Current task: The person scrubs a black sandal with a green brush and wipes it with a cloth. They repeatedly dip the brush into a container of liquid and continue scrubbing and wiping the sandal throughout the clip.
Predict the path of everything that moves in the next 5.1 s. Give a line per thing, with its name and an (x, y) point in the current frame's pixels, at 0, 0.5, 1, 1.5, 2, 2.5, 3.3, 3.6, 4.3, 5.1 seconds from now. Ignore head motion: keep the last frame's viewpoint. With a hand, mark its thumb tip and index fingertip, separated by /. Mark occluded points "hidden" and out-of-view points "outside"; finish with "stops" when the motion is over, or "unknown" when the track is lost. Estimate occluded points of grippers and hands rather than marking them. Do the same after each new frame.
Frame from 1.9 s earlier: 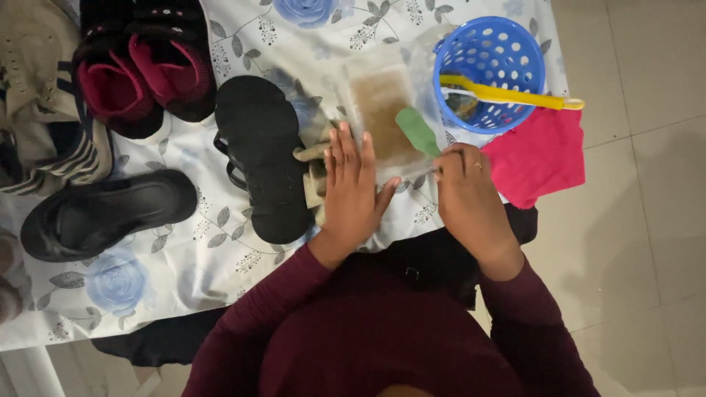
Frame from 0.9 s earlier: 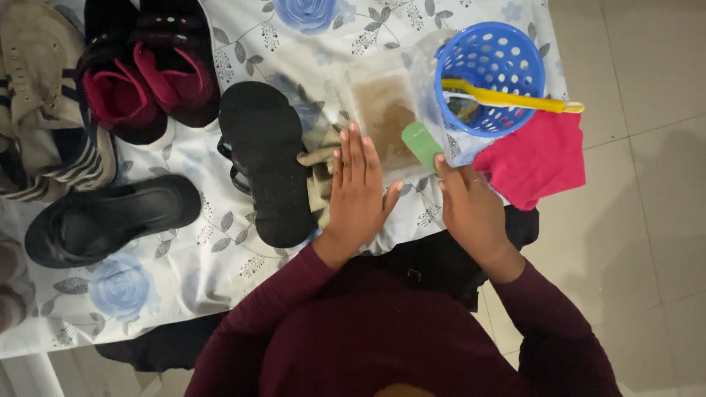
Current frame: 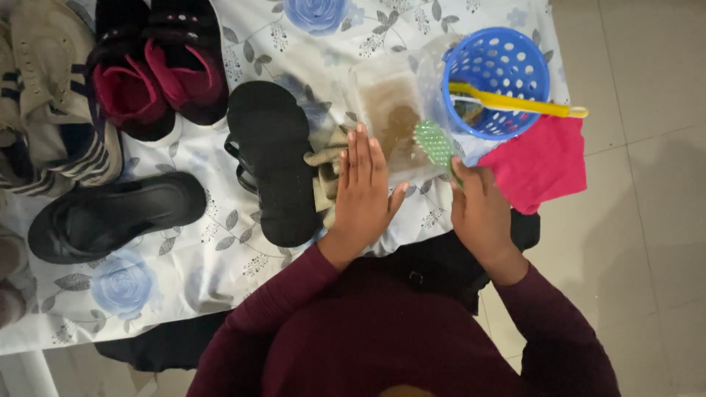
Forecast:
green scrub brush: (437, 147) (426, 156) (423, 150) (415, 152) (308, 222) (300, 218) (282, 214) (293, 222) (298, 233) (296, 235)
left hand: (410, 181)/(374, 138) (409, 181)/(373, 138) (409, 181)/(371, 139) (412, 194)/(359, 147) (238, 201)/(228, 149) (302, 156)/(293, 114) stops
right hand: (457, 185)/(456, 160) (456, 188)/(448, 159) (460, 187)/(436, 157) (451, 189)/(428, 159) (371, 217)/(318, 222) (346, 209)/(306, 217) (330, 202)/(289, 210) (356, 208)/(300, 217) (357, 225)/(304, 230) (344, 231)/(307, 235)

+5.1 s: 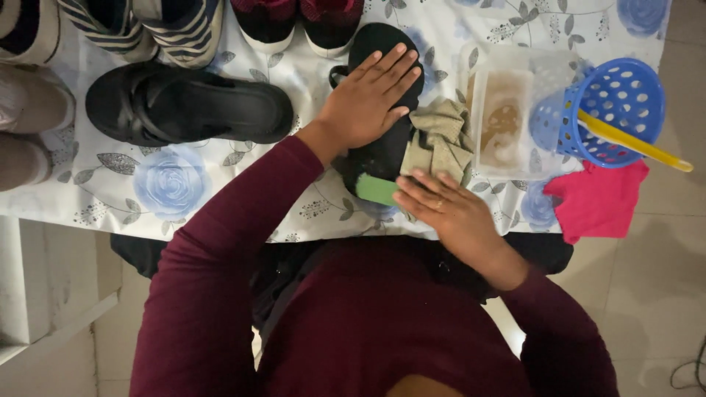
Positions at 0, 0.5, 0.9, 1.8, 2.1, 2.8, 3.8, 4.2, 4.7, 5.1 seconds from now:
green scrub brush: (379, 191) (410, 177) (410, 183) (401, 185) (405, 186) (377, 197) (379, 175) (372, 176) (361, 161) (355, 172)
right hand: (427, 202)/(395, 194) (467, 202)/(426, 181) (456, 206)/(428, 189) (441, 202)/(417, 187) (455, 194)/(421, 187) (421, 203)/(393, 198) (445, 172)/(395, 169) (434, 167)/(386, 167) (418, 169)/(376, 161) (411, 178)/(370, 172)

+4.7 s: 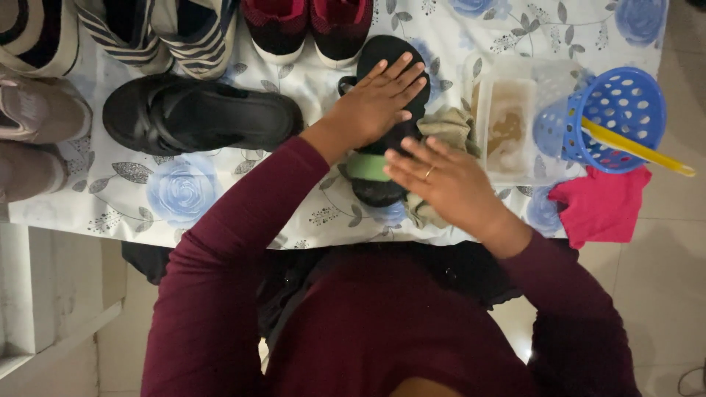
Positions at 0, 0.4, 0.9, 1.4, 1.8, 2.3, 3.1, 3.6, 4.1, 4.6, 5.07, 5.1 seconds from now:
green scrub brush: (371, 168) (365, 179) (375, 168) (374, 185) (375, 196) (392, 188) (400, 191) (415, 174) (419, 182) (410, 192) (392, 202) (390, 201)
left hand: (409, 113)/(425, 78) (409, 113)/(424, 78) (410, 113)/(424, 78) (418, 130)/(427, 78) stops
right hand: (427, 176)/(386, 168) (420, 184)/(380, 179) (426, 165)/(390, 164) (421, 189)/(391, 186) (418, 198)/(389, 194) (443, 188)/(409, 187) (443, 200)/(418, 192) (466, 200)/(431, 180) (461, 212)/(435, 191) (449, 218)/(427, 203) (433, 207)/(408, 202) (425, 207)/(404, 201)

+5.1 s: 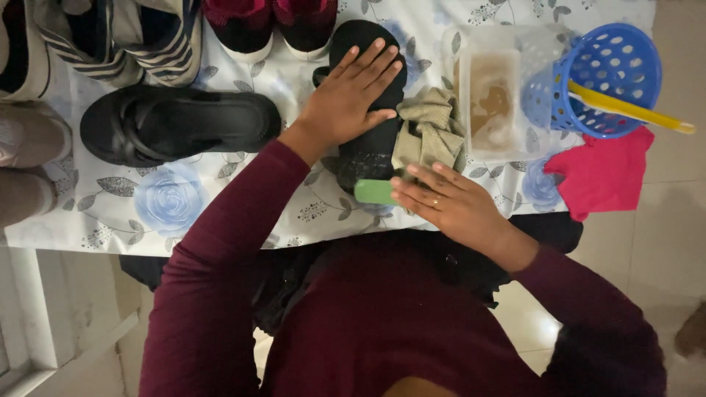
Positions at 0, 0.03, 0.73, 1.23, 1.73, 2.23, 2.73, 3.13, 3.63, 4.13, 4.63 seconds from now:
green scrub brush: (377, 192) (374, 192) (353, 187) (387, 190) (364, 176) (355, 174) (358, 176) (356, 173) (367, 178) (373, 173) (384, 161)
right hand: (420, 194)/(392, 191) (412, 194)/(387, 191) (391, 186)/(362, 184) (437, 186)/(401, 187) (413, 192)/(380, 179) (409, 183)/(369, 174) (409, 182)/(372, 177) (415, 185)/(369, 173) (422, 185)/(382, 178) (439, 185)/(390, 173) (442, 177)/(400, 163)

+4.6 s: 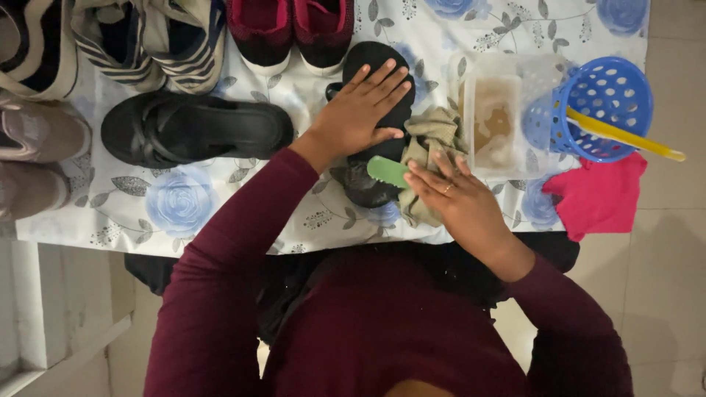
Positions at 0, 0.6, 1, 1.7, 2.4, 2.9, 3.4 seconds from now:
green scrub brush: (392, 173) (397, 190) (401, 191) (417, 187) (401, 208) (385, 203) (390, 180)
right hand: (447, 191)/(408, 176) (449, 216)/(412, 197) (452, 219)/(415, 199) (464, 207)/(433, 193) (453, 217)/(416, 206) (432, 216)/(401, 205) (441, 197)/(405, 184)

